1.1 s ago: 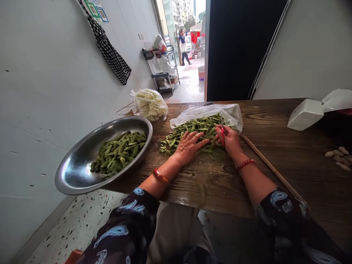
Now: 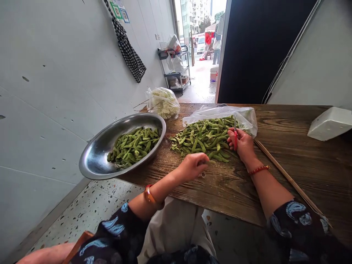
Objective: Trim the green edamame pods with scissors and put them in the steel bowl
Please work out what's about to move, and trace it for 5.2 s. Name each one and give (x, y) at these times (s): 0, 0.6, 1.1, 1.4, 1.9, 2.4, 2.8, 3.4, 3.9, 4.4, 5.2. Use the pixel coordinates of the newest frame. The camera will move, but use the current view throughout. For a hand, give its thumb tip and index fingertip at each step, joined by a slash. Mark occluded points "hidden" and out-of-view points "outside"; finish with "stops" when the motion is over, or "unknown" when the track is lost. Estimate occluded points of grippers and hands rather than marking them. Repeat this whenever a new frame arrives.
red-handled scissors: (235, 137) (222, 140) (220, 141) (224, 140) (215, 147) (212, 151) (211, 148) (213, 147) (210, 150) (210, 149) (220, 143)
green edamame pod: (210, 162) (202, 145) (210, 146) (211, 145) (199, 139) (203, 142) (203, 142) (201, 138) (202, 142) (203, 143) hidden
left hand: (208, 167)/(207, 167) (203, 140)/(202, 140) (209, 147)/(209, 147) (209, 147)/(210, 150) (198, 136)/(199, 137) (204, 142)/(205, 144) (204, 142)/(204, 146) (199, 139)/(197, 138) (203, 142)/(202, 142) (202, 142)/(200, 142) (200, 148)/(203, 147)
right hand: (228, 131)/(227, 130) (213, 140)/(214, 133) (210, 143)/(212, 133) (213, 141)/(215, 132) (208, 149)/(210, 140) (205, 155)/(207, 143) (205, 153)/(205, 144) (206, 150)/(208, 139) (204, 153)/(203, 141) (205, 153)/(204, 142) (212, 143)/(215, 134)

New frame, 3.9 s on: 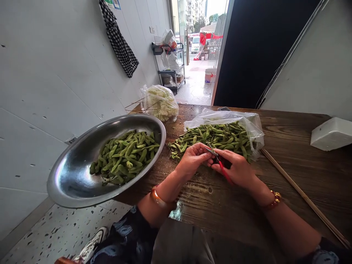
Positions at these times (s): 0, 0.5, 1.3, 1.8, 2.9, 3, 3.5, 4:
red-handled scissors: (219, 161) (219, 160) (230, 154) (231, 152) (220, 159) (220, 160) (222, 158) (223, 156)
green edamame pod: hidden hidden hidden (205, 150) (212, 153) (213, 153) (206, 149) (208, 147)
left hand: (214, 154)/(212, 153) (213, 154)/(209, 153) (206, 157)/(208, 156) (204, 151)/(204, 151) (216, 155)/(216, 156) (216, 155)/(216, 156) (209, 148)/(204, 151) (206, 146)/(201, 148)
right hand: (212, 165)/(211, 151) (213, 166)/(211, 151) (222, 154)/(223, 142) (222, 153)/(223, 143) (214, 164)/(213, 152) (214, 164)/(213, 152) (216, 161)/(215, 150) (216, 160)/(216, 148)

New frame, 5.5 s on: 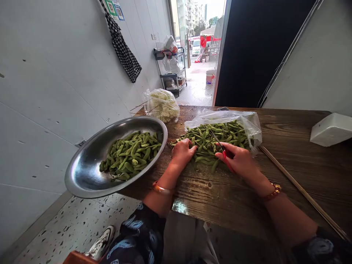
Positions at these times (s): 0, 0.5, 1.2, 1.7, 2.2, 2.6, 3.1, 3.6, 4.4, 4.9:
red-handled scissors: (223, 152) (224, 151) (223, 154) (219, 158) (219, 156) (221, 153) (223, 151) stops
green edamame pod: hidden (194, 144) (204, 149) (205, 151) (202, 148) (204, 142) (210, 144) (193, 142) hidden hidden
left hand: (196, 147)/(192, 147) (201, 145)/(199, 146) (210, 152)/(207, 154) (213, 153)/(213, 151) (210, 148)/(208, 151) (201, 141)/(198, 142) (208, 146)/(204, 149) (199, 141)/(195, 142) (203, 149)/(205, 146) (202, 147)/(202, 147)
right hand: (216, 154)/(218, 144) (216, 154)/(218, 144) (215, 157)/(215, 146) (213, 161)/(212, 150) (213, 159)/(213, 150) (214, 157)/(215, 146) (216, 154)/(216, 146) stops

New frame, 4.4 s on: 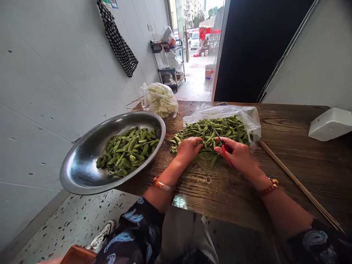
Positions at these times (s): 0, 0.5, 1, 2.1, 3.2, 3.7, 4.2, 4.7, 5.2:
red-handled scissors: (223, 146) (223, 147) (218, 151) (217, 151) (224, 146) (224, 146) (221, 146) (219, 149) (216, 153)
left hand: (201, 145)/(203, 142) (200, 142)/(200, 143) (207, 141)/(205, 143) (205, 140)/(202, 140) (201, 140)/(201, 141) (201, 150)/(201, 150) (205, 142)/(205, 142) (207, 145)/(202, 145) (213, 149)/(208, 150)
right hand: (215, 148)/(216, 139) (215, 148)/(216, 139) (212, 156)/(211, 145) (211, 156)/(211, 144) (216, 148)/(218, 139) (216, 148)/(218, 138) (215, 150)/(216, 140) (213, 154)/(212, 143) (210, 159)/(208, 147)

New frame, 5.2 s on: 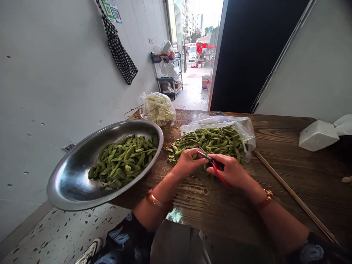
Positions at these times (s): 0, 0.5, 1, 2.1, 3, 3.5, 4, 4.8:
red-handled scissors: (213, 164) (214, 162) (214, 159) (219, 156) (214, 162) (213, 163) (214, 165) (213, 160)
green edamame pod: hidden hidden hidden (190, 148) (197, 153) stops
left hand: (210, 160)/(205, 160) (208, 158)/(206, 159) (201, 151)/(198, 149) (197, 150)/(195, 150) (206, 155)/(203, 154) (208, 158)/(207, 158) (207, 159)/(206, 159) (206, 155)/(201, 154)
right hand: (207, 169)/(205, 157) (208, 167)/(206, 157) (208, 165)/(208, 154) (212, 159)/(213, 150) (208, 167)/(208, 155) (208, 168)/(207, 156) (208, 168)/(207, 160) (207, 167)/(207, 155)

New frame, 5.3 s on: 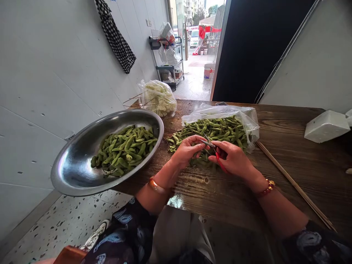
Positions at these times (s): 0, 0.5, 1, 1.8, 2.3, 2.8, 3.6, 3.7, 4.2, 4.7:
red-handled scissors: (216, 153) (216, 153) (216, 152) (215, 152) (226, 147) (225, 147) (223, 145) (224, 145) (231, 141) (228, 142)
green edamame pod: (201, 144) (202, 144) (200, 144) (200, 143) (187, 148) hidden hidden hidden hidden hidden
left hand: (208, 144)/(206, 143) (210, 146)/(210, 144) (209, 145)/(206, 144) (207, 144)/(205, 144) (199, 134)/(194, 136) (159, 133)/(159, 128) (196, 143)/(195, 135) (198, 138)/(197, 133) (208, 128)/(208, 125) (205, 132)/(204, 133)
right hand: (209, 158)/(210, 144) (209, 158)/(209, 145) (210, 156)/(209, 146) (208, 157)/(208, 147) (219, 145)/(218, 138) (219, 146)/(218, 137) (218, 146)/(218, 137) (218, 145)/(218, 137) (225, 139)/(224, 133) (221, 141)/(220, 135)

